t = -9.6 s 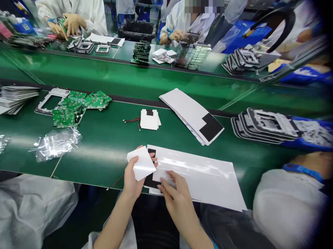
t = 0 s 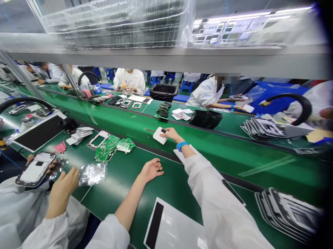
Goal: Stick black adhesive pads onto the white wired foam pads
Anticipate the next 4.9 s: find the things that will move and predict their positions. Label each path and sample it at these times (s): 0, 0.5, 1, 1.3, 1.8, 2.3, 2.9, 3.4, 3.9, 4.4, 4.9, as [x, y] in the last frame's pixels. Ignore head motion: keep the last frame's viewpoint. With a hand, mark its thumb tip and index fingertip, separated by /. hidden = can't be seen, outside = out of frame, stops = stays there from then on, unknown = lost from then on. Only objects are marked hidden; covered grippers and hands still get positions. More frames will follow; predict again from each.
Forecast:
stack of white wired foam pads: [161, 135] [155, 131] [153, 137] stops
stack of narrow backing sheets with black pads: [219, 178] [219, 178] [219, 178] [201, 177] [203, 175] [203, 175] [203, 175] [203, 177] [209, 183] [210, 184] [214, 183]
left hand: [156, 158]/[161, 159] [155, 156]/[160, 158] [155, 156]/[159, 158] [153, 157]/[157, 158] [154, 162]/[155, 160] [154, 164]/[156, 162] [157, 167]/[150, 170] [179, 189]/[180, 183] [193, 183]/[223, 187] [197, 185]/[219, 184] [199, 185]/[224, 181]
right hand: [161, 130]/[161, 129] [154, 127]/[155, 125] [164, 144]/[165, 142] [204, 171]/[203, 168] [263, 210]/[253, 204] [260, 208]/[250, 200] [264, 209]/[254, 201] [249, 203]/[246, 198] outside outside outside

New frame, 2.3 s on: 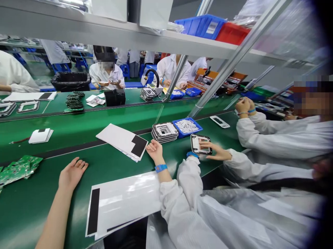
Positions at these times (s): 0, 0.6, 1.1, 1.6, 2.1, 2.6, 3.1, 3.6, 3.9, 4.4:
stack of narrow backing sheets with black pads: [122, 141] [122, 141] [123, 142] [126, 144] [127, 144] [127, 142] [116, 155] [116, 157] [116, 156] [127, 198]
left hand: [77, 162]/[77, 158] [77, 162]/[72, 171] [106, 164]/[106, 159] [119, 151]/[135, 141] [122, 151]/[134, 140] [119, 150]/[132, 137] [110, 156]/[111, 150] [113, 160]/[113, 153] [112, 162]/[116, 150] [125, 188]/[124, 184]
right hand: [151, 139]/[148, 138] [152, 138]/[149, 137] [146, 140]/[146, 138] [170, 131]/[171, 131] [190, 127]/[194, 120] [175, 125]/[172, 122] [133, 142]/[133, 139] [167, 144]/[176, 133] [157, 151]/[163, 139] [150, 182]/[152, 180]

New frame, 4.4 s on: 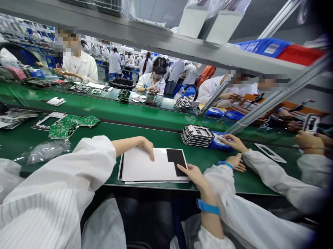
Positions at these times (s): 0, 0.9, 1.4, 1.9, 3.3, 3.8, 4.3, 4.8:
stack of narrow backing sheets with black pads: [155, 165] [144, 162] [137, 161] [138, 151] [142, 144] stops
left hand: [155, 158]/[153, 157] [156, 157]/[156, 149] [154, 177]/[162, 152] [150, 169]/[162, 149] [186, 185]/[190, 182] [182, 190]/[187, 186] [179, 193]/[186, 184] [177, 190]/[187, 182]
right hand: [178, 164]/[179, 166] [170, 164]/[177, 165] [165, 160]/[170, 161] [165, 156]/[170, 155] [194, 155]/[196, 160] [193, 155]/[195, 158] [193, 154]/[195, 156] [208, 144]/[212, 139]

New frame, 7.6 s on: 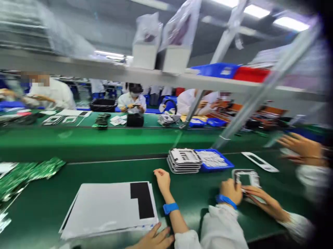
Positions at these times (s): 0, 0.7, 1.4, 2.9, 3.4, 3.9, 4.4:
stack of narrow backing sheets with black pads: [112, 207] [120, 206] [118, 203] hidden [58, 207] [114, 204] [108, 206]
left hand: [168, 247]/[175, 244] [125, 190]/[125, 181] [124, 187]/[122, 184] unknown
right hand: [151, 169]/[150, 167] [135, 193]/[133, 184] [136, 177]/[137, 176] unknown

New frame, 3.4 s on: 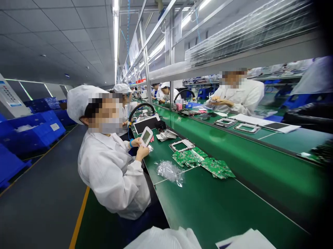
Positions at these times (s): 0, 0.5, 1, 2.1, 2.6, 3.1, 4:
stack of narrow backing sheets with black pads: [250, 241] outside outside hidden hidden hidden hidden

